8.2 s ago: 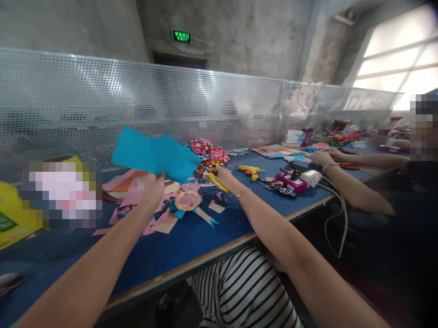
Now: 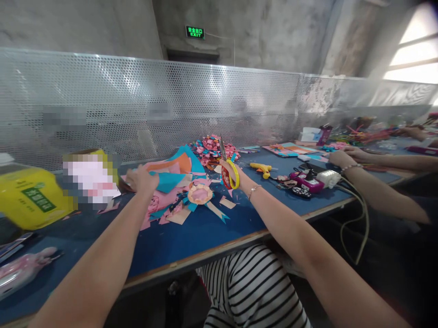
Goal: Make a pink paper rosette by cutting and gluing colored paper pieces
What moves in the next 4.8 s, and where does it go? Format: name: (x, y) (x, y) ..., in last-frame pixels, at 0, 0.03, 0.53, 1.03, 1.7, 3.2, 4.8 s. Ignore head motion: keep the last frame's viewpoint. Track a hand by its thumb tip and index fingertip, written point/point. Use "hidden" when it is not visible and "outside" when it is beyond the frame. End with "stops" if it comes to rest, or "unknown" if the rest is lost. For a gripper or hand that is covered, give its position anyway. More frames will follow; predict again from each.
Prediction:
yellow-handled scissors: (227, 164) (227, 164) (243, 155) (231, 168) (223, 171) (220, 171) (212, 174)
left hand: (157, 172)/(151, 167) (161, 173)/(156, 168) (189, 186)/(187, 184) (185, 179)/(184, 184) (178, 162)/(179, 164) (187, 163)/(186, 160) (190, 162)/(189, 157)
right hand: (218, 158)/(224, 171) (219, 158)/(224, 170) (233, 153)/(238, 159) (230, 168)/(232, 165) (220, 173)/(226, 170) (211, 173)/(220, 171) (207, 179)/(214, 177)

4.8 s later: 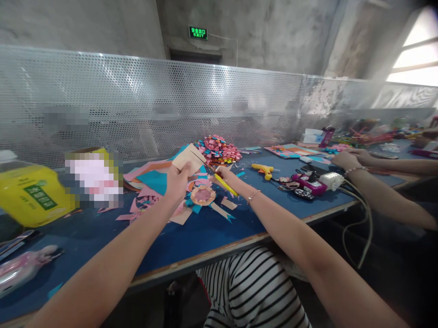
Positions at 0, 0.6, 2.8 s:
left hand: (192, 162)/(191, 156) (191, 162)/(190, 156) (199, 170)/(197, 173)

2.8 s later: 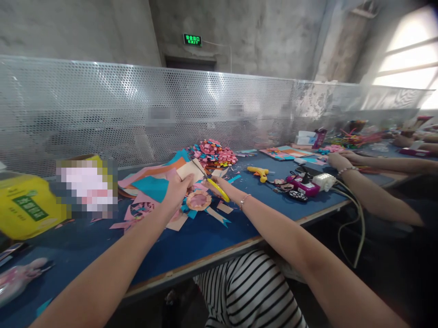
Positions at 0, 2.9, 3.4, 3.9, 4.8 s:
beige paper piece: (190, 172) (158, 191) (158, 191) (158, 191) hidden
left hand: (195, 175)/(193, 178) (188, 171)/(185, 174) (188, 172)/(187, 173) (189, 172)/(188, 174) (174, 165)/(175, 166)

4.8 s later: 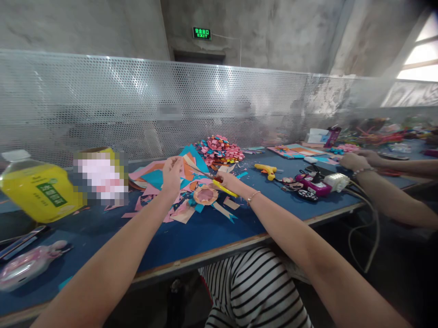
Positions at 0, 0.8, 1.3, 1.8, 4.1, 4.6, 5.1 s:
yellow-handled scissors: (213, 180) (213, 179) (214, 180) hidden (224, 165) (241, 167) (241, 167)
beige paper strip: (182, 160) (186, 162) (191, 162) (187, 162) (199, 168) (202, 172) (204, 176)
left hand: (181, 159)/(182, 160) (185, 160)/(185, 161) (186, 159)/(184, 161) (187, 159)/(185, 162) (194, 163)/(192, 166) (203, 170)/(200, 172) (206, 176)/(203, 174)

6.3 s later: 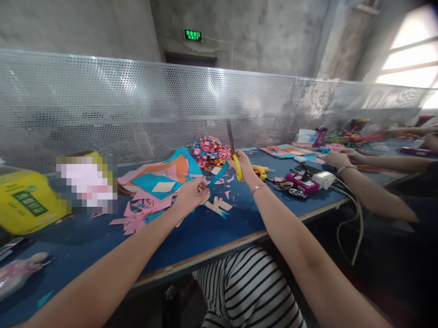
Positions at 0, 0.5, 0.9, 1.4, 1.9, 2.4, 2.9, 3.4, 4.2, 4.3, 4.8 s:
yellow-handled scissors: (234, 155) (240, 155) (237, 156) (234, 157) (215, 176) (211, 179) stops
blue paper strip: (223, 170) (217, 175) (217, 174) (212, 169) (174, 156) (170, 160) (167, 161) (166, 163) (167, 163) (167, 163) (163, 165)
left hand: (208, 190)/(208, 188) (209, 187)/(210, 184) (208, 186)/(208, 187) (206, 182)/(205, 185) (189, 165)/(185, 170) (182, 165)/(178, 169) (185, 167)/(179, 170) (186, 167)/(181, 170) (186, 169)/(181, 170) (185, 169)/(181, 171) (183, 163)/(179, 168)
right hand: (228, 162)/(230, 158) (225, 158)/(229, 157) (222, 162)/(227, 160) (221, 163)/(226, 162) (208, 180)/(215, 176) (206, 186)/(213, 179) stops

